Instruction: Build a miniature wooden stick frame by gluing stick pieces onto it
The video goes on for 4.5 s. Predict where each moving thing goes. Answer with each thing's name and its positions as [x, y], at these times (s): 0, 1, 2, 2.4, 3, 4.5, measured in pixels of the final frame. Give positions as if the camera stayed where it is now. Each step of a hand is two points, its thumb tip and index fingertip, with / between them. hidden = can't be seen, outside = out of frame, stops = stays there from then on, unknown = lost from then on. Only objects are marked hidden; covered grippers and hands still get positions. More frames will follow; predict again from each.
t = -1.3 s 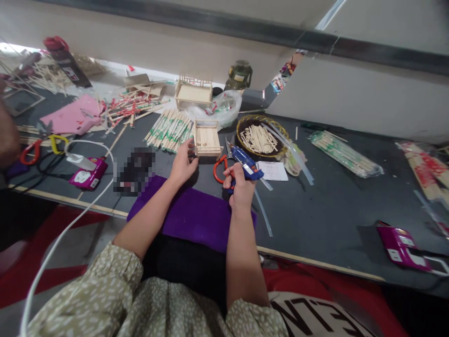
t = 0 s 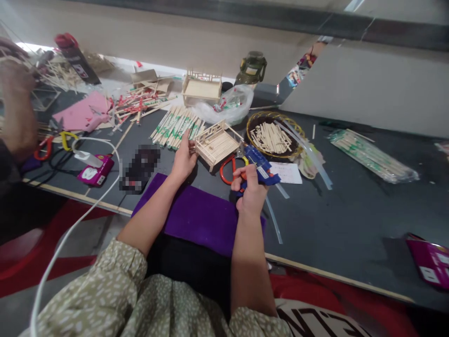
blue hot glue gun: [259, 168] [257, 167] [251, 153] [256, 160] [262, 160] [272, 161]
left hand: [194, 155]/[190, 130] [208, 165]/[188, 128] [195, 161]/[184, 129] [195, 160]/[187, 130] [202, 119]/[201, 128] [188, 122]/[181, 117]
right hand: [251, 161]/[240, 174] [245, 161]/[240, 173] [237, 149]/[233, 159] [244, 156]/[240, 164] [248, 156]/[242, 164] [261, 154]/[248, 164]

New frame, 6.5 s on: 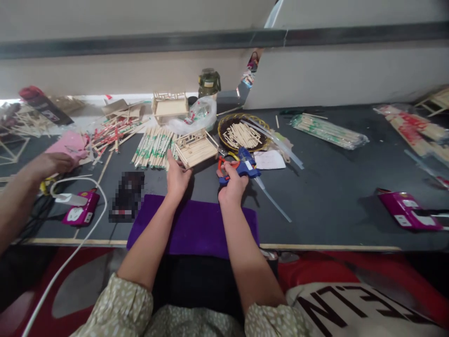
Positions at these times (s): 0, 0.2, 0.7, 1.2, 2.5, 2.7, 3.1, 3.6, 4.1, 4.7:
miniature wooden stick frame: [196, 149] [196, 154] [203, 157] [200, 157] [199, 157] [200, 156] [198, 158] [195, 156] [196, 157] [200, 159]
blue hot glue gun: [246, 163] [246, 164] [248, 164] [248, 163] [245, 164] [245, 163] [240, 164] [234, 158] stops
left hand: [190, 170]/[170, 149] [183, 173]/[165, 149] [178, 161]/[159, 148] [179, 153]/[165, 149] [180, 155]/[172, 151] [183, 156]/[176, 150] [162, 144]/[169, 142] [166, 147]/[173, 146] [172, 150]/[177, 152] [184, 174]/[182, 159]
right hand: [225, 164]/[232, 165] [226, 164]/[232, 165] [229, 163]/[230, 164] [227, 164]/[229, 164] [225, 165]/[229, 165] [225, 165]/[229, 165] [220, 164]/[224, 166] [216, 159]/[222, 160] [216, 162]/[223, 161] [218, 163]/[223, 162]

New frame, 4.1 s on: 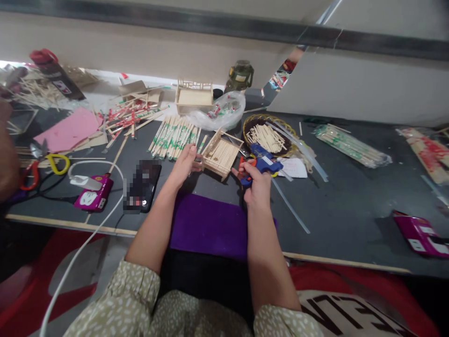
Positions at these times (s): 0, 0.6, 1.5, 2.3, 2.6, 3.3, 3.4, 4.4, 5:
blue hot glue gun: [263, 160] [262, 162] [242, 184] [231, 187] stops
left hand: [197, 143]/[198, 145] [206, 169]/[203, 154] [213, 170]/[210, 159] [213, 172]/[210, 170] [213, 172]/[210, 170] [197, 171]/[212, 156] [196, 169]/[218, 160] [209, 167]/[218, 169] [210, 166]/[219, 169]
right hand: [245, 162]/[250, 161] [245, 163]/[248, 163] [228, 188]/[228, 193] [218, 192]/[223, 194] [219, 192]/[224, 196] stops

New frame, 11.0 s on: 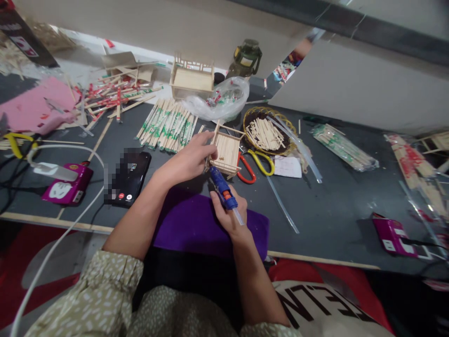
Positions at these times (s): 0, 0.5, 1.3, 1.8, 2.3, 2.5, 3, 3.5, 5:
blue hot glue gun: [222, 188] [222, 189] [222, 190] [220, 189] [221, 189] [222, 189] [223, 189] [238, 191] [281, 166]
left hand: [198, 160]/[213, 163] [199, 160]/[213, 163] [199, 160]/[213, 162] [200, 159]/[214, 162] [200, 159]/[214, 162] [199, 160]/[214, 161] [198, 160]/[214, 161] [197, 161]/[215, 159] [197, 166]/[199, 156]
right hand: [213, 192]/[216, 197] [212, 192]/[215, 196] [213, 192]/[217, 199] [212, 192]/[216, 198] [212, 192]/[216, 198] [213, 192]/[215, 197] [214, 193]/[216, 197] [221, 194]/[224, 206] [268, 162]/[253, 170]

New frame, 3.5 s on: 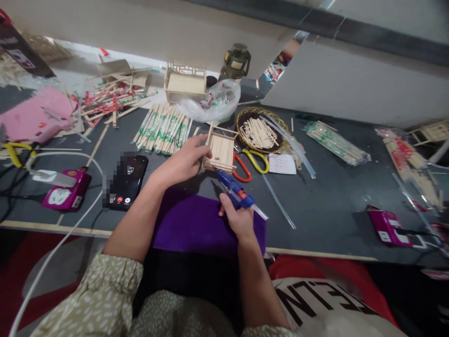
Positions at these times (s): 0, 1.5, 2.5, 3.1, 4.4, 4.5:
blue hot glue gun: [234, 190] [273, 163] [264, 140] [276, 161] [230, 151] [230, 151]
left hand: [193, 162]/[211, 160] [194, 167]/[195, 157] unknown
right hand: [218, 193]/[222, 206] [260, 160]/[247, 169] [253, 133]/[246, 146] [263, 156]/[255, 165] [222, 141]/[211, 161] [221, 141]/[210, 161]

